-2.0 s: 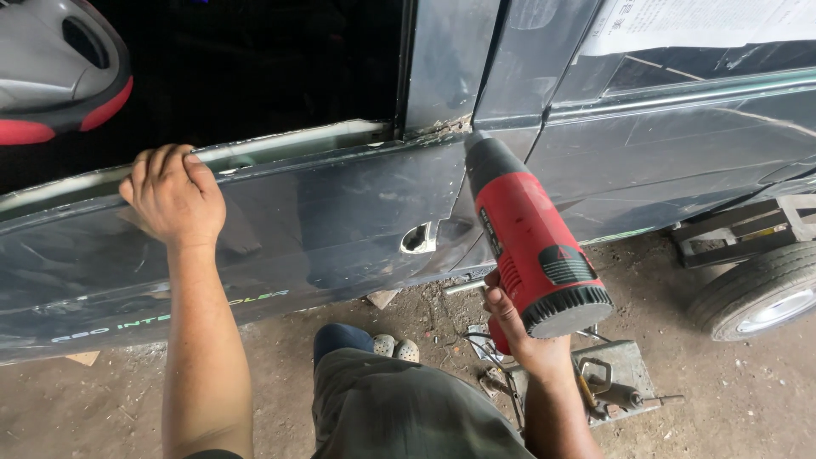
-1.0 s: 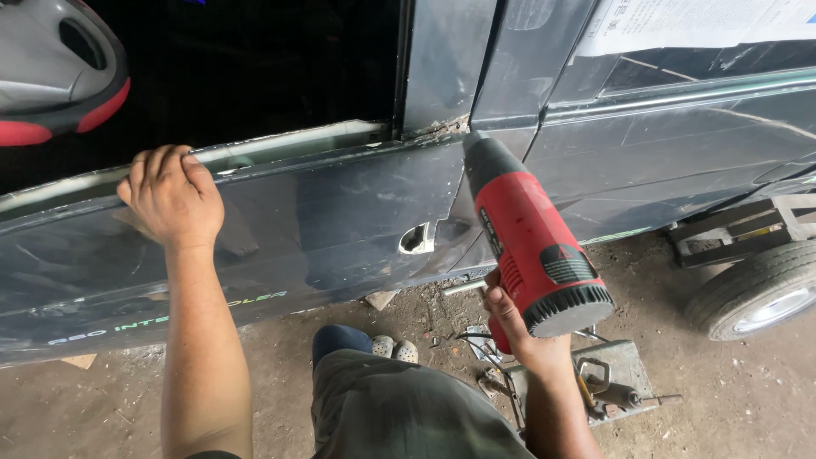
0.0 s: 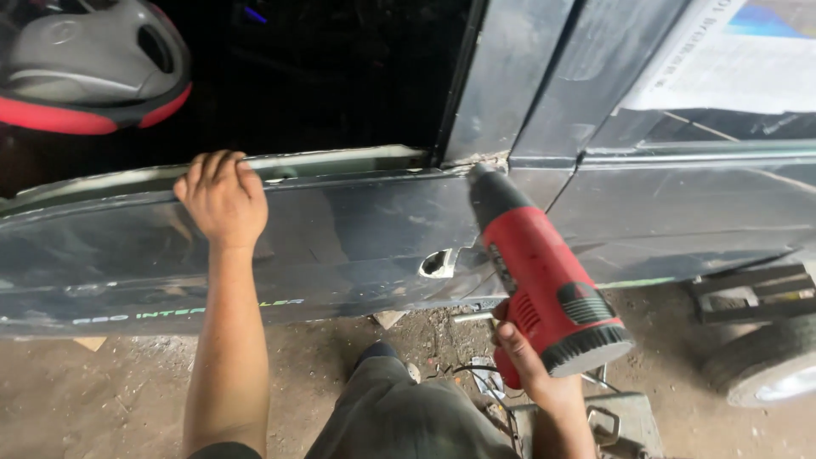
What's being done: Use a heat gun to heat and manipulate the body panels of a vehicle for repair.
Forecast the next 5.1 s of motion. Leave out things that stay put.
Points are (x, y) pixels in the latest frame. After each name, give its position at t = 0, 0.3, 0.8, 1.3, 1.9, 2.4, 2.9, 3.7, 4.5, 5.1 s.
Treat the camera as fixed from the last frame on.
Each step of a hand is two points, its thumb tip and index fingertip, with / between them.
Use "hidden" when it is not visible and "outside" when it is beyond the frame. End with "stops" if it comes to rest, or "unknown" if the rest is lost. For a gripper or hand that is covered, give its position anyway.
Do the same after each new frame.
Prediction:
red and black heat gun: (539, 268) (553, 291) (620, 333) (582, 342) (578, 345) (631, 326) (578, 348) (578, 326) (615, 319) (561, 324)
right hand: (508, 324)/(517, 308) (526, 357)/(531, 324) (565, 381)/(572, 355) outside/(566, 427) (575, 448)/(549, 410) (581, 385)/(589, 356) (552, 407)/(578, 354) (551, 394)/(560, 359) (571, 379)/(582, 347) (534, 398)/(539, 358)

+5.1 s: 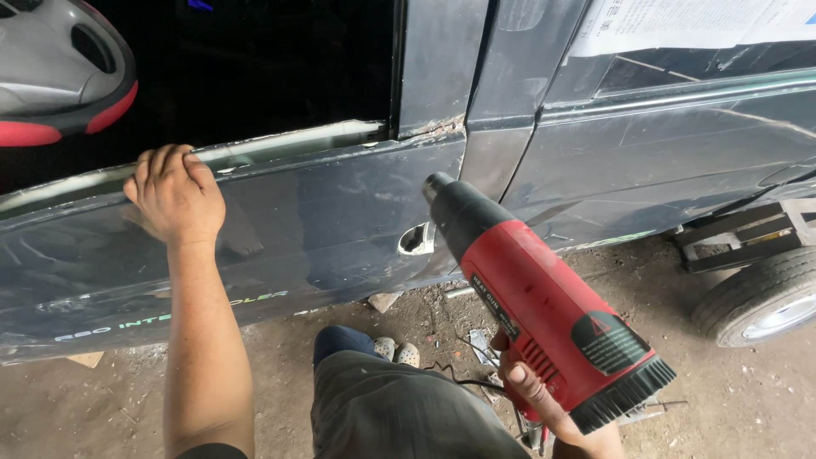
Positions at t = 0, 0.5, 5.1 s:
red and black heat gun: (533, 296) (578, 284) hidden
left hand: (186, 165)/(190, 154) (189, 162)/(193, 152) (231, 155)/(230, 153)
right hand: (509, 374)/(513, 333) (540, 347)/(545, 320) unknown

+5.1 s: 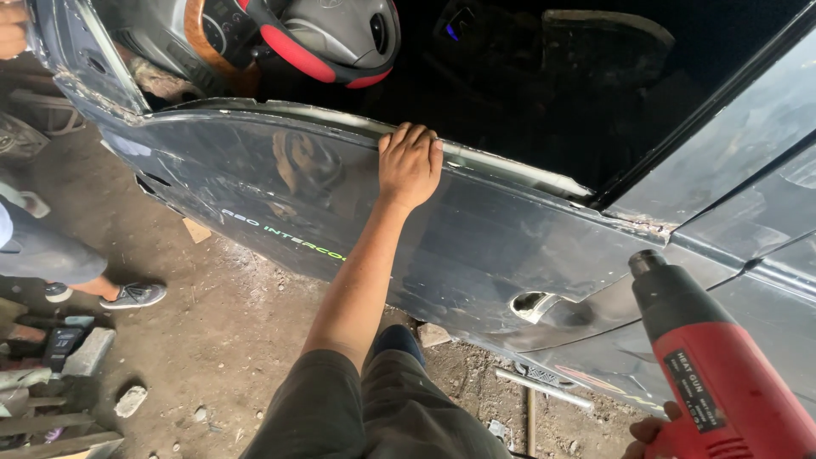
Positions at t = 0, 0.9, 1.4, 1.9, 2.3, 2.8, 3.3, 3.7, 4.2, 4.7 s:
red and black heat gun: hidden hidden outside (706, 441) (738, 453) (715, 441) (709, 439) (757, 449) (684, 422) (744, 431)
left hand: (437, 142)/(434, 139) (434, 150)/(429, 146) (430, 147)/(427, 140) (427, 147)/(424, 141) (424, 149)/(421, 143) stops

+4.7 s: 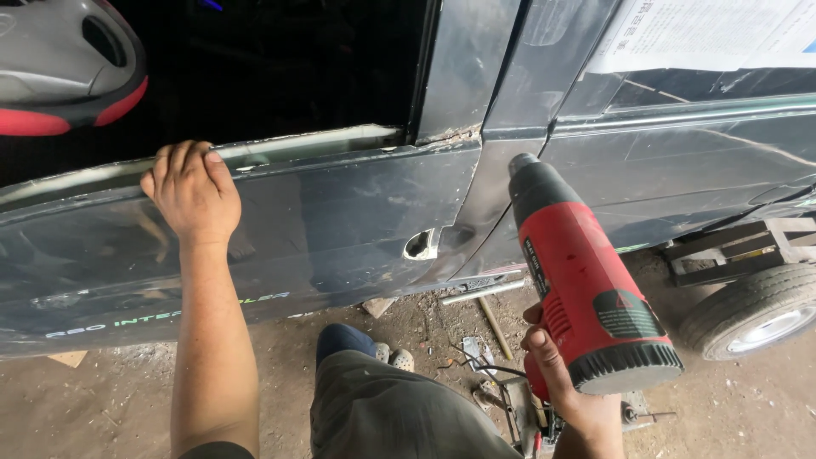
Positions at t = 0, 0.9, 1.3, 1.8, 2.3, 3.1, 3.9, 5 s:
red and black heat gun: (576, 272) (547, 266) (573, 258) (532, 275) (573, 259) (533, 274) (542, 272) (552, 272)
right hand: (531, 335)/(540, 313) (520, 342)/(523, 311) (532, 326)/(541, 301) (511, 350)/(514, 311) (530, 328)/(534, 307) (508, 353)/(511, 318) (519, 346)/(520, 316) (530, 343)/(525, 314)

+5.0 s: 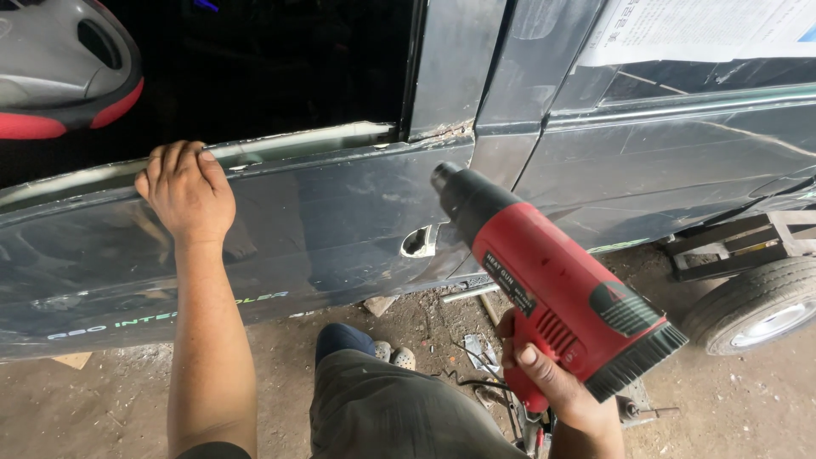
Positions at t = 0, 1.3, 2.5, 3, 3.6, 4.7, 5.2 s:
red and black heat gun: (544, 270) (530, 272) (531, 270) (562, 253) (537, 262) (527, 269) (567, 252)
right hand: (522, 342)/(518, 313) (510, 349)/(507, 315) (511, 346)/(509, 314) (524, 322)/(529, 300) (515, 340)/(514, 309) (510, 349)/(513, 309) (526, 318)/(533, 295)

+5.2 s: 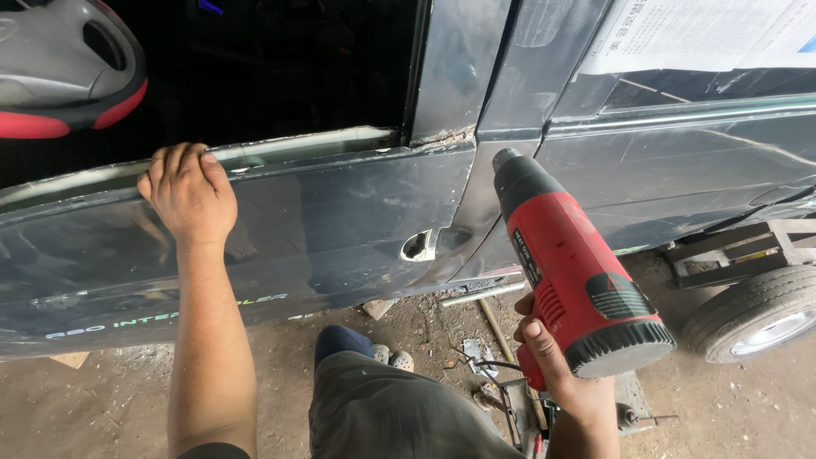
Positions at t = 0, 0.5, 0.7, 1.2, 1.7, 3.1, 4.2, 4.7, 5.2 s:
red and black heat gun: (567, 258) (530, 270) (537, 267) (560, 253) (523, 274) (540, 260) (532, 267) (560, 252) (521, 265)
right hand: (527, 323)/(534, 300) (512, 347)/(513, 312) (514, 343)/(516, 310) (525, 322)/(531, 299) (510, 352)/(514, 303) (514, 336)/(515, 305) (511, 346)/(514, 305) (521, 319)/(526, 296) (502, 342)/(508, 301)

